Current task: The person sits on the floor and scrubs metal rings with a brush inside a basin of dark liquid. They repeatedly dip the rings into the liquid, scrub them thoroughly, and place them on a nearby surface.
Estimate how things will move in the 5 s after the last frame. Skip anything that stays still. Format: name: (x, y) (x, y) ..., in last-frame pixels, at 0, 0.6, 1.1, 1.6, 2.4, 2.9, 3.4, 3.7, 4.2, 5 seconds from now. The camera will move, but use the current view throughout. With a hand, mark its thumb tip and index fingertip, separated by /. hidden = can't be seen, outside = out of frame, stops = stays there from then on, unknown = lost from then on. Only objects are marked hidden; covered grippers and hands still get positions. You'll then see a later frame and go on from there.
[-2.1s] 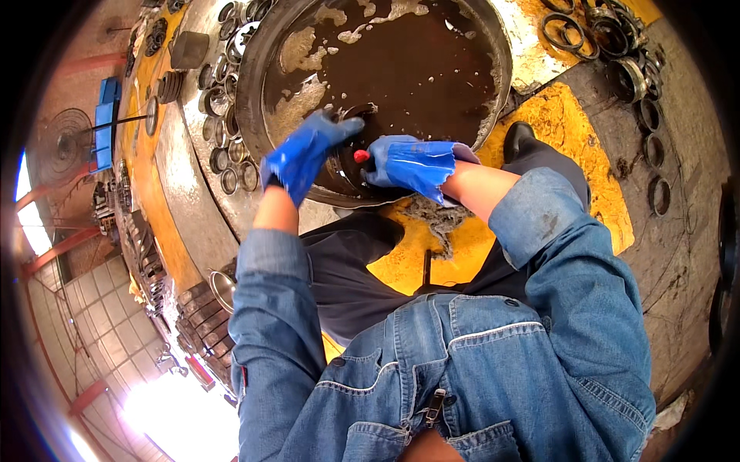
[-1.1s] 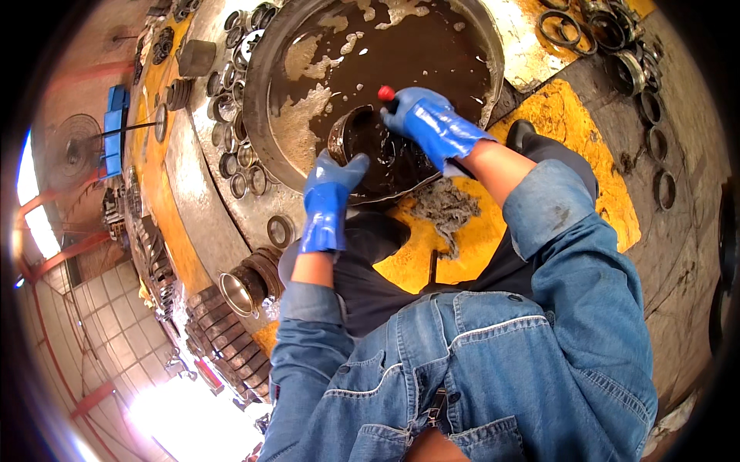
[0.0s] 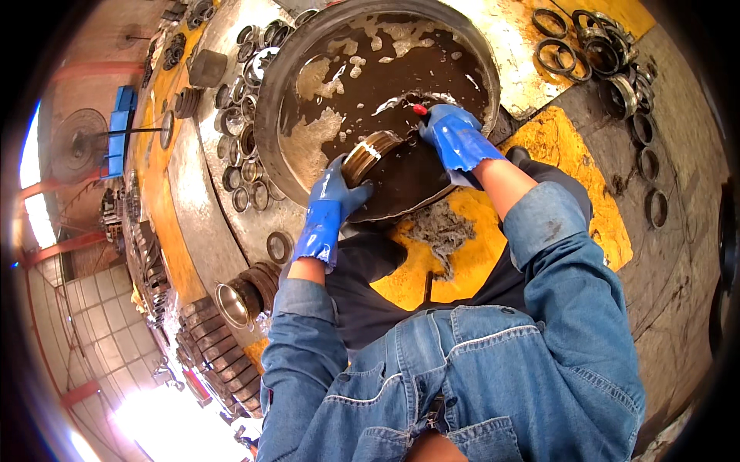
stack of metal rings: (369, 156) (370, 155) (377, 148) (361, 168) (363, 169) (358, 173) (383, 147) (362, 170) (364, 167) (375, 158)
red-tipped black brush: (425, 119) (414, 101) (417, 103) (381, 106) (393, 119) (367, 117) (412, 111) (378, 113) (380, 110) (422, 98)
left hand: (370, 186)/(346, 158) (374, 183)/(350, 155) (377, 173)/(357, 144) (361, 195)/(345, 173) (369, 192)/(355, 176) (360, 198)/(346, 177) (385, 171)/(368, 154) (372, 188)/(353, 168) stops
right hand: (414, 122)/(427, 119) (398, 101)/(417, 100) (403, 104)/(419, 108) (363, 113)/(381, 112) (375, 127)/(396, 133) (351, 125)/(375, 134) (406, 115)/(418, 116) (358, 116)/(379, 127) (362, 109)/(382, 121) (409, 99)/(423, 106)

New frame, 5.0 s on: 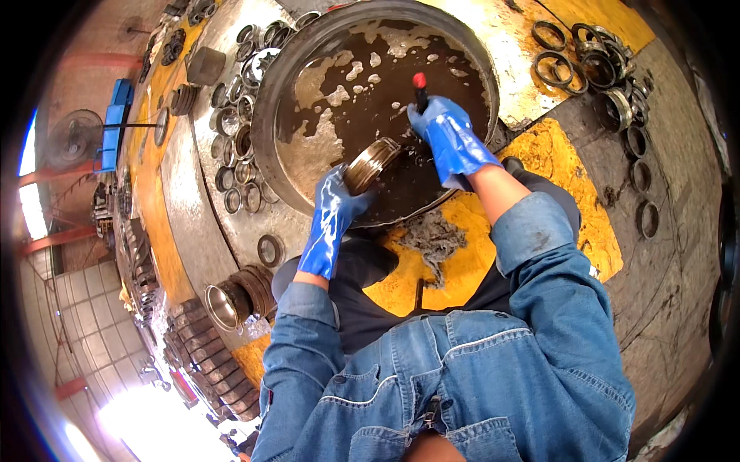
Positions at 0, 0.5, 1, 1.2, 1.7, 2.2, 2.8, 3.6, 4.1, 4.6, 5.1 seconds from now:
stack of metal rings: (371, 164) (363, 170) (357, 174) (382, 151) (356, 178) (358, 174) (387, 148) (369, 163) (378, 152) (355, 177) (360, 171)
red-tipped black brush: (421, 106) (399, 115) (379, 122) (409, 112) (375, 117) (381, 116) (406, 118) (406, 107) (409, 111) (379, 113) (386, 109)
left hand: (370, 192)/(353, 170) (366, 200)/(352, 180) (364, 202)/(348, 177) (384, 174)/(365, 153) (360, 204)/(348, 183) (364, 199)/(351, 179) (385, 166)/(370, 150) (367, 194)/(352, 178) (375, 175)/(359, 155) (360, 204)/(342, 185) (362, 202)/(347, 177)
right hand: (408, 106)/(421, 114) (379, 119)/(392, 130) (364, 128)/(383, 138) (395, 109)/(406, 119) (354, 115)/(377, 132) (359, 119)/(375, 132) (399, 123)/(411, 125) (385, 105)/(403, 119) (393, 112)/(405, 122) (360, 107)/(376, 129) (367, 111)/(383, 132)

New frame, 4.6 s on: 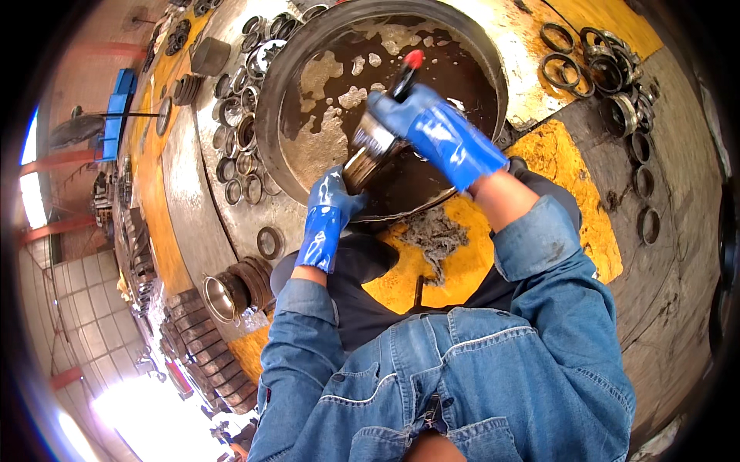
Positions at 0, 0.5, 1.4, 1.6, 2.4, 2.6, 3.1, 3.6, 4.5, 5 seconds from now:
stack of metal rings: (361, 169) (366, 163) (376, 155) (356, 173) (379, 151) (399, 143) (357, 180) stops
red-tipped black brush: (390, 104) (396, 101) (420, 83) (366, 124) (418, 101) (415, 109) (366, 125) (367, 121) (376, 116) (373, 117)
left hand: (365, 196)/(347, 176) (367, 194)/(352, 168) (375, 187)/(356, 164) (364, 193)/(347, 175) (376, 182)/(356, 158) (396, 158)/(382, 140) (364, 199)/(347, 180) (364, 196)/(347, 176) stops
right hand: (370, 97)/(385, 120) (377, 102)/(392, 124) (397, 83)/(408, 102) (349, 123)/(370, 132) (394, 102)/(408, 115) (404, 108)/(417, 112) (357, 118)/(376, 137) (353, 120)/(372, 132) (365, 110)/(384, 124) (358, 114)/(379, 129)

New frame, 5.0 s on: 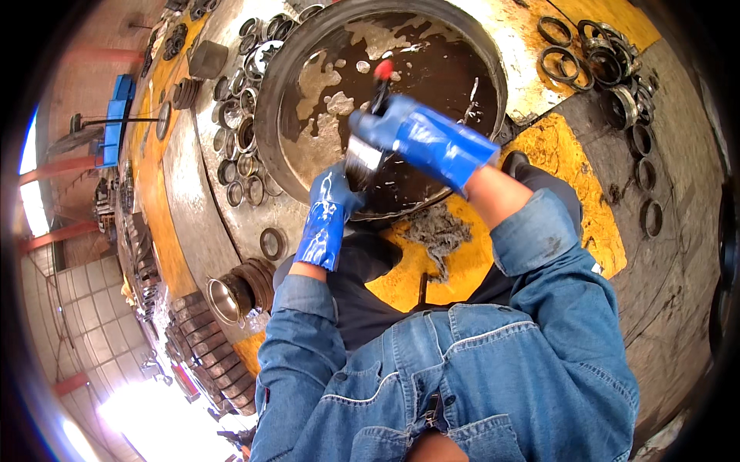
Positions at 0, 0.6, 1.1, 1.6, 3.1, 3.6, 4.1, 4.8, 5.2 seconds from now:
stack of metal rings: (361, 173) (402, 138) (368, 159) (363, 161) (367, 146) (342, 155) stops
red-tipped black brush: (373, 115) (419, 93) (411, 97) (395, 108) (416, 126) (369, 131) (371, 143) stops
left hand: (365, 197)/(352, 171) (398, 161)/(383, 139) (363, 190)/(349, 170) (367, 187)/(347, 155) (370, 179)/(355, 157) (361, 181)/(336, 162) (380, 191)/(350, 177) stops
right hand: (358, 112)/(379, 127) (412, 98)/(424, 103) (391, 101)/(401, 120) (374, 112)/(396, 123) (406, 135)/(419, 132) (378, 142)/(384, 141) (381, 145)/(381, 136) (373, 149)/(375, 132) (376, 143)/(379, 131)

